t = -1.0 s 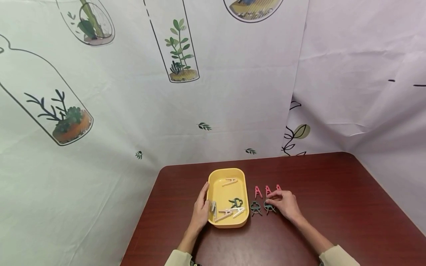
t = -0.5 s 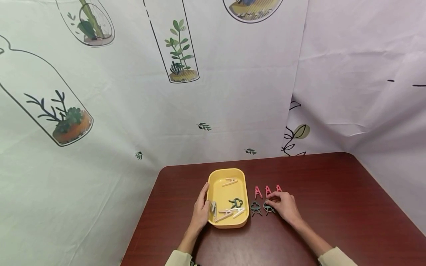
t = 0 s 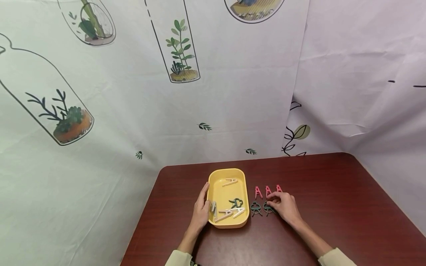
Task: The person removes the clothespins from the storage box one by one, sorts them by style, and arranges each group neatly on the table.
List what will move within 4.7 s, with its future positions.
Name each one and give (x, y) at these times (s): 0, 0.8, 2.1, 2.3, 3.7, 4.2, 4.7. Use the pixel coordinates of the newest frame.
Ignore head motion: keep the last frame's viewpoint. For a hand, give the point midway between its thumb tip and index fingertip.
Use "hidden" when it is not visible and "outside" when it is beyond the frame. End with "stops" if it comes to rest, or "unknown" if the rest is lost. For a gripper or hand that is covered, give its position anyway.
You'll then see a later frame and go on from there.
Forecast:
dark green ring clip: (236, 203) (236, 203) (236, 203) (236, 203) (228, 203) (227, 201) (224, 203)
right hand: (266, 203) (269, 205) (253, 172) (244, 174) (228, 196) (226, 197) (223, 201)

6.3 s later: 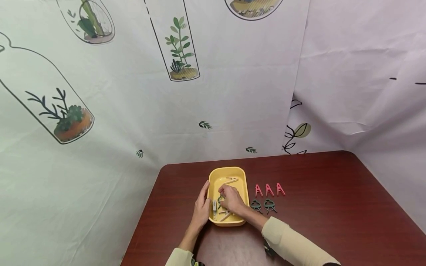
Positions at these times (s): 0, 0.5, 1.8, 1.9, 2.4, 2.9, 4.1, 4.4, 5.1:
dark green ring clip: (221, 200) (220, 198) (221, 194) (221, 193) (219, 191) (220, 189) (253, 177) (264, 178) (281, 191)
right hand: (217, 200) (216, 200) (217, 192) (217, 191) (217, 189) (218, 186) (253, 173) (263, 174) (280, 185)

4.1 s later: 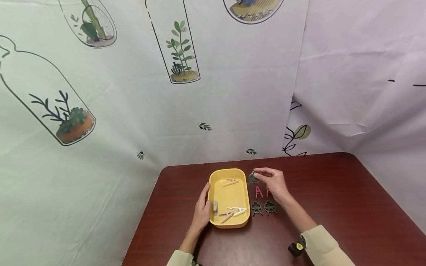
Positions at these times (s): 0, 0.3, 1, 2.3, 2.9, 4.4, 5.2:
dark green ring clip: (254, 178) (264, 179) (281, 192) (287, 204) stops
right hand: (253, 174) (263, 175) (280, 186) (283, 198) (287, 199) (293, 181) (272, 169)

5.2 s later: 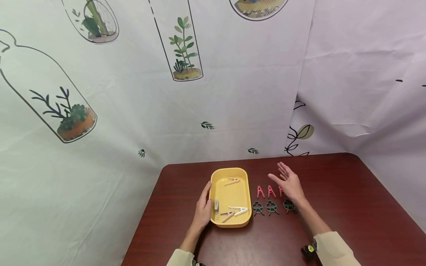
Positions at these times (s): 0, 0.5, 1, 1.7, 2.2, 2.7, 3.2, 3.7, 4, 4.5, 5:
right hand: (274, 169) (254, 172) (231, 180) (215, 196) (212, 202) (212, 205) (214, 205) (215, 204) stops

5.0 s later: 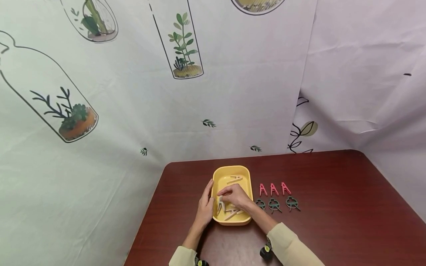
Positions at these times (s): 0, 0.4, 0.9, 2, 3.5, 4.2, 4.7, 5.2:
grayish white clothespin: (221, 206) (221, 209) (222, 209) (219, 208) (223, 202) (240, 197) (259, 205) (263, 221)

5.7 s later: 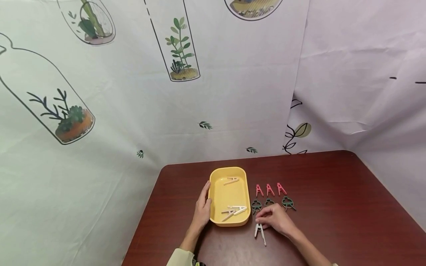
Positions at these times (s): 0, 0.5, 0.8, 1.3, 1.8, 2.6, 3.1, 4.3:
pale beige clothespin: (232, 180) (232, 180) (232, 180) (232, 180) (232, 180) (232, 180) (232, 180) (222, 191)
right hand: (254, 224) (254, 224) (254, 221) (260, 204) (258, 182) (236, 171) (230, 175) (221, 188)

